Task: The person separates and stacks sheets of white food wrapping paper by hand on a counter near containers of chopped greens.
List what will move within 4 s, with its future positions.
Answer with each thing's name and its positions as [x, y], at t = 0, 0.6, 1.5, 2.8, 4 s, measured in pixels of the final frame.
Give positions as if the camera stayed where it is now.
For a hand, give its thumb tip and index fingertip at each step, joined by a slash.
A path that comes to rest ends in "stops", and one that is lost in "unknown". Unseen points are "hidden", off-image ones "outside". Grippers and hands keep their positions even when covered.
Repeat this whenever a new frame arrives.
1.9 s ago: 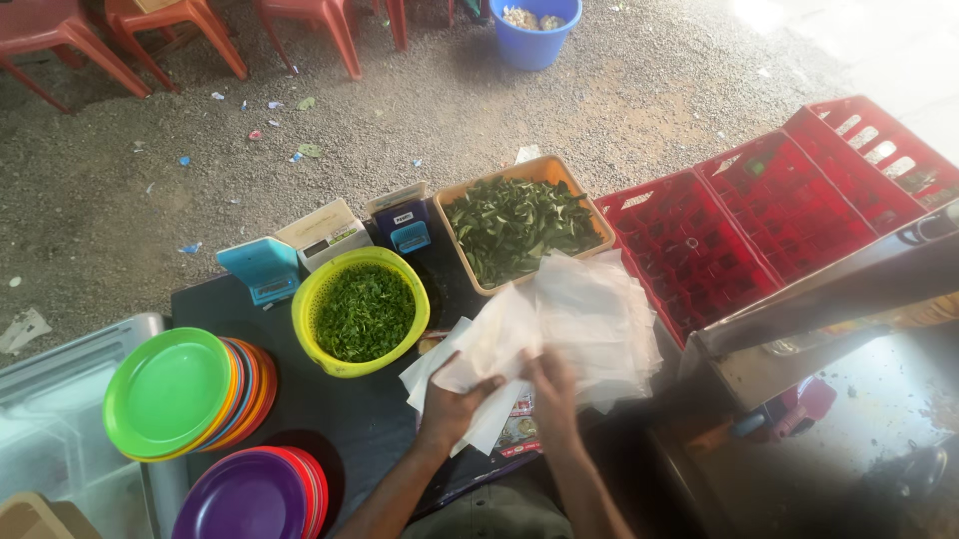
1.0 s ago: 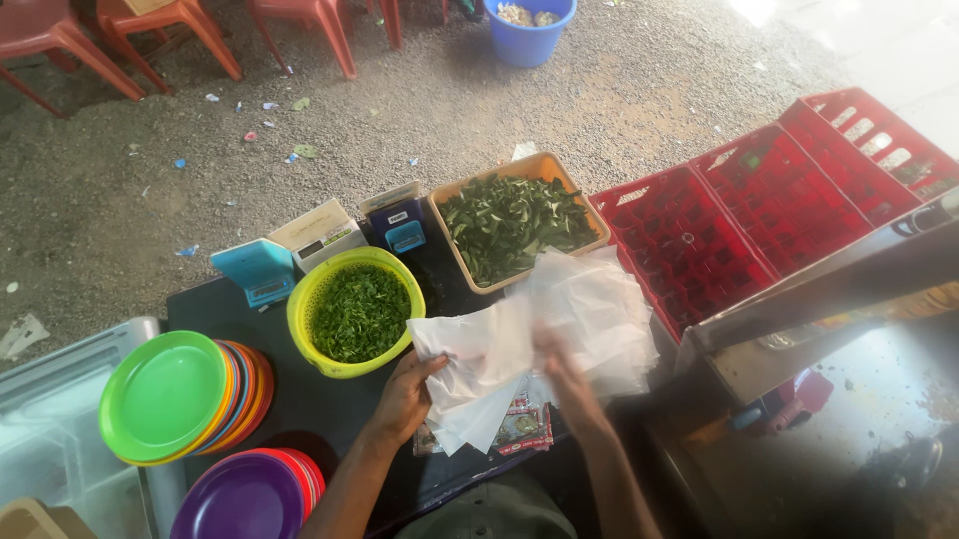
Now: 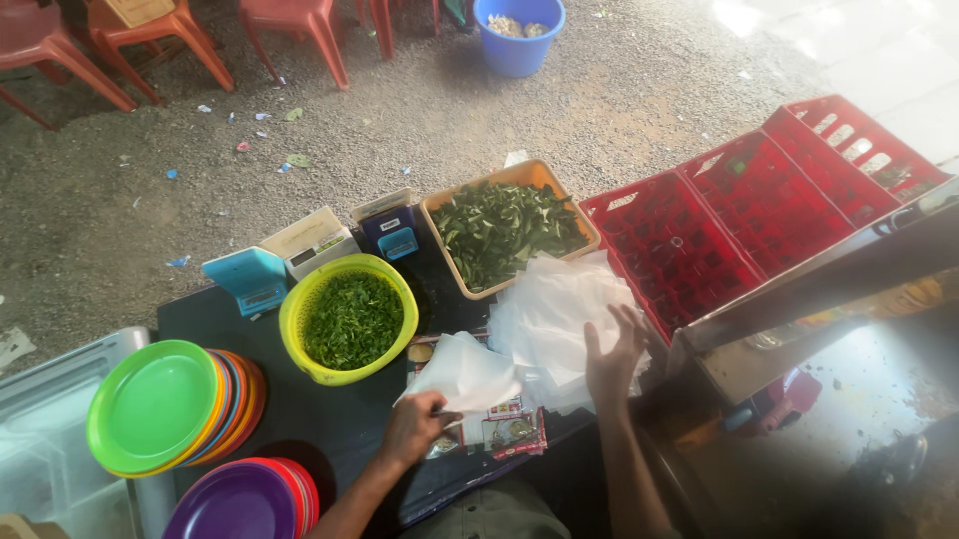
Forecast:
bunch of white wrapping sheets: [463, 376] [465, 366] [463, 361] [478, 391] [472, 369]
left hand: [460, 418]/[445, 415] [480, 405]/[461, 379] [428, 354]/[431, 355] [455, 348]/[437, 330] [441, 393]/[442, 389]
right hand: [589, 329]/[612, 309] [487, 381]/[488, 356] [511, 339]/[508, 324] [548, 323]/[568, 299] [529, 353]/[526, 338]

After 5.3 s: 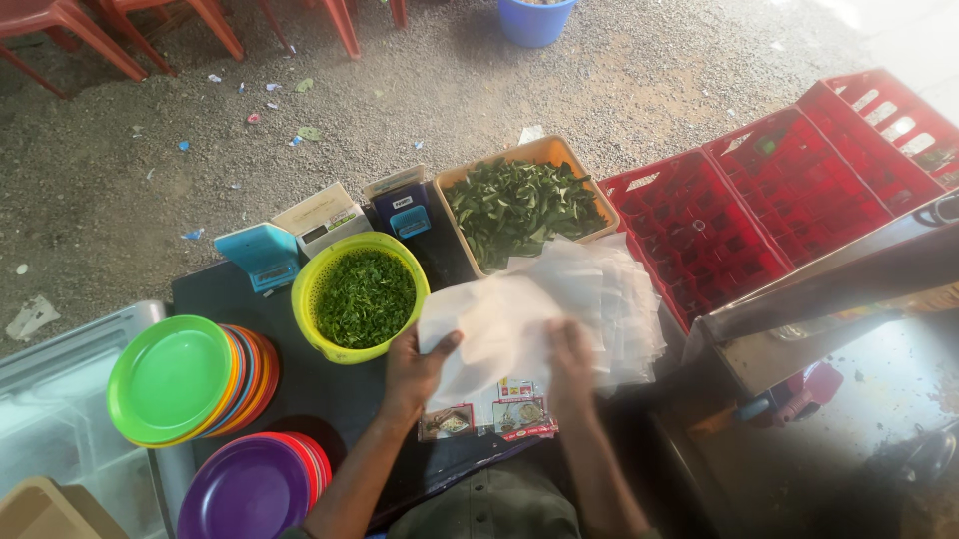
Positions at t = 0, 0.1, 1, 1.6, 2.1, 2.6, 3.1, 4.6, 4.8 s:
bunch of white wrapping sheets: [472, 341] [459, 345] [477, 351] [467, 341] [444, 335] [477, 331] [469, 337] [429, 308] [402, 309]
left hand: [458, 338]/[451, 326] [443, 337]/[436, 323] [455, 341]/[450, 327] [481, 343]/[474, 331] [433, 333]/[436, 326] [473, 329]/[476, 329] [481, 342]/[465, 351] [396, 319]/[404, 315] [396, 318]/[393, 306]
right hand: [556, 328]/[557, 318] [595, 311]/[590, 309] [524, 324]/[526, 306] [490, 357]/[492, 343] [611, 305]/[621, 295] [475, 356]/[485, 324] [472, 363]/[483, 336] [567, 332]/[562, 332] [595, 328]/[584, 325]

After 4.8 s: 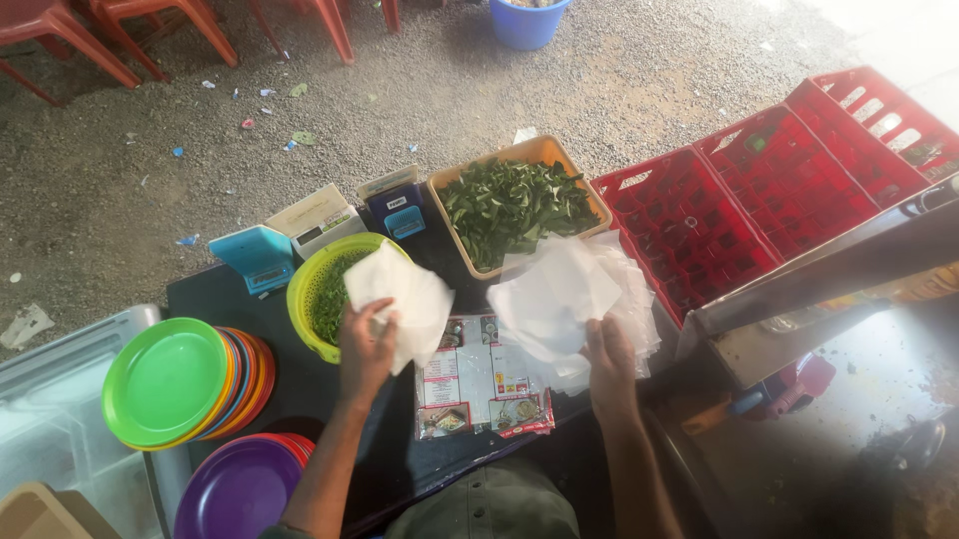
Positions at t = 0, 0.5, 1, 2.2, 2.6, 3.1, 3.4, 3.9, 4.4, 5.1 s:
bunch of white wrapping sheets: [402, 305] [491, 343] [464, 353] [456, 320] [432, 321] [488, 338] [457, 346] [484, 344] [569, 316] hidden
printed plastic wrapping paper packet: [479, 377] [479, 377] [479, 377] [479, 377] [479, 377] [479, 377] [479, 377] [479, 377] [479, 377] [483, 337]
left hand: [395, 313]/[393, 302] [458, 338]/[456, 344] [451, 333]/[430, 349] [449, 335]/[440, 309] [409, 322]/[440, 325] [466, 338]/[458, 335] [458, 334]/[457, 313] [465, 330]/[457, 288] [531, 323]/[489, 291] [489, 400]/[488, 389]
right hand: [593, 324]/[582, 322] [557, 347]/[554, 336] [595, 313]/[610, 288] [501, 332]/[498, 320] [566, 328]/[557, 317] [557, 340]/[562, 318] [607, 311]/[629, 297] [528, 346]/[550, 305] [623, 306]/[653, 293] [532, 411]/[525, 396]

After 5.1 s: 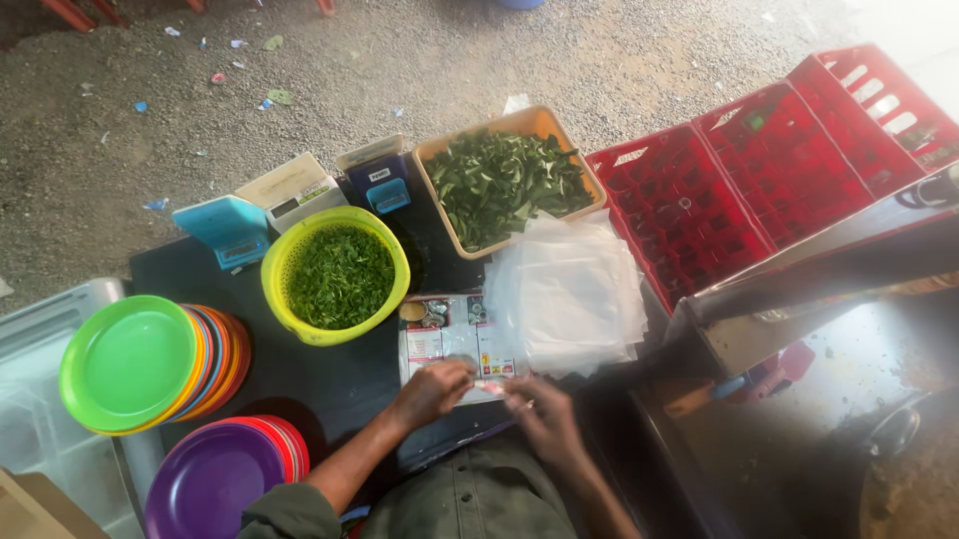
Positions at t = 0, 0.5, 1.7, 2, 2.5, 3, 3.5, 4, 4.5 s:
bunch of white wrapping sheets: hidden hidden hidden hidden [461, 430] [469, 354] [420, 373] stops
printed plastic wrapping paper packet: [457, 350] [435, 371] [439, 366] [441, 364] [418, 367] [460, 413] stops
white wrapping sheets: hidden hidden hidden hidden hidden hidden [512, 324] [479, 331] [496, 336]
left hand: [470, 388]/[468, 377] [462, 379]/[456, 377] [463, 383]/[459, 383] [465, 385]/[459, 386] [431, 341]/[439, 346] [451, 339]/[444, 342] [417, 345]/[382, 317] [446, 351]/[440, 354] [453, 349]/[443, 352]
right hand: [514, 399]/[507, 384] [448, 412]/[446, 385] [459, 415]/[450, 387] [461, 400]/[461, 384] [505, 398]/[495, 386] [519, 349]/[523, 327] [548, 334]/[539, 328] [529, 341]/[528, 326] [547, 336]/[547, 319]

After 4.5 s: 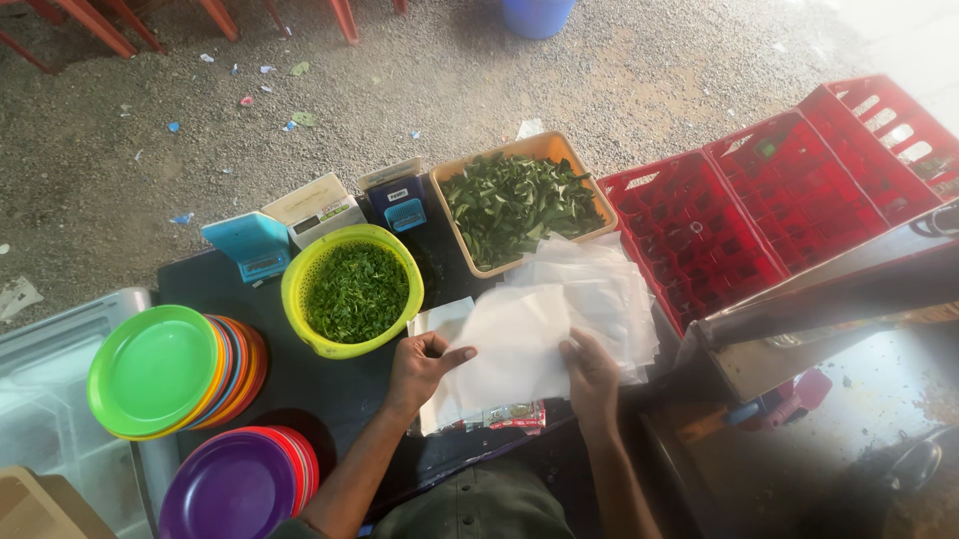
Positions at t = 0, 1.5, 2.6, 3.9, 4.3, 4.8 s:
bunch of white wrapping sheets: [447, 374] [447, 374] [480, 360] [494, 351] [507, 346] [506, 351]
white wrapping sheets: [512, 344] [564, 312] hidden hidden hidden hidden
left hand: [469, 355]/[460, 358] [422, 367]/[397, 358] [465, 373]/[447, 333] [471, 337]/[467, 333] [455, 337]/[471, 335] [486, 359]/[455, 364]
right hand: [562, 347]/[563, 330] [586, 321]/[620, 297] [528, 341]/[517, 321] [566, 337]/[566, 323] [558, 335]/[552, 328] [557, 337]/[561, 321]

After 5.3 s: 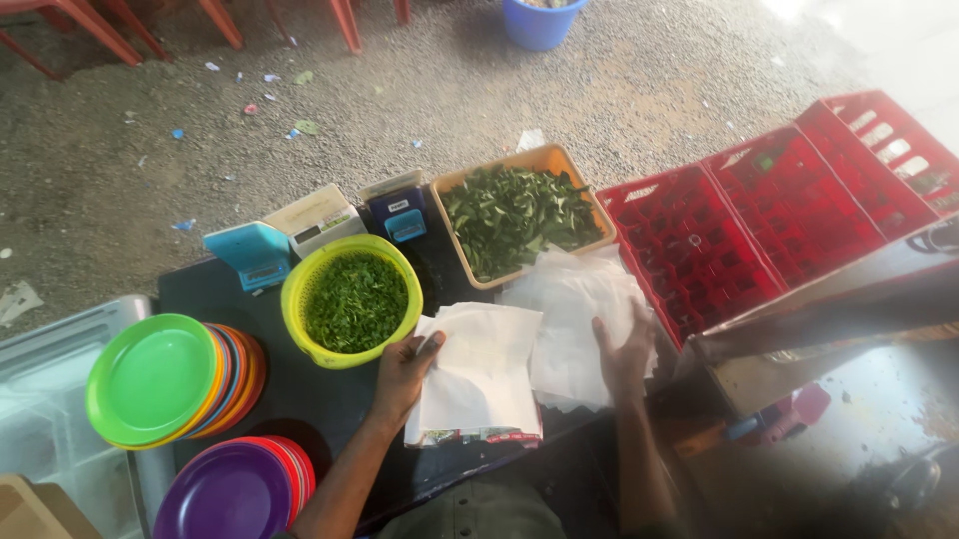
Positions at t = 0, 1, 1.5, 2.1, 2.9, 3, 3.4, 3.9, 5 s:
bunch of white wrapping sheets: [477, 367] [467, 345] [463, 352] [494, 352] [487, 355] [489, 340] [486, 343] [484, 354] [574, 327]
left hand: [438, 337]/[443, 357] [451, 346]/[418, 298] [425, 343]/[433, 316] [467, 357]/[439, 363] [461, 357]/[451, 345] [457, 357]/[446, 336] [450, 363]/[442, 321] [464, 365]/[452, 337] [562, 350]/[521, 307]
right hand: [593, 322]/[622, 299] [517, 351]/[511, 335] [554, 334]/[554, 314] [541, 350]/[544, 336] [529, 366]/[538, 337] [560, 339]/[581, 316] [564, 335]/[548, 322] [539, 348]/[538, 334] [625, 316]/[652, 309]

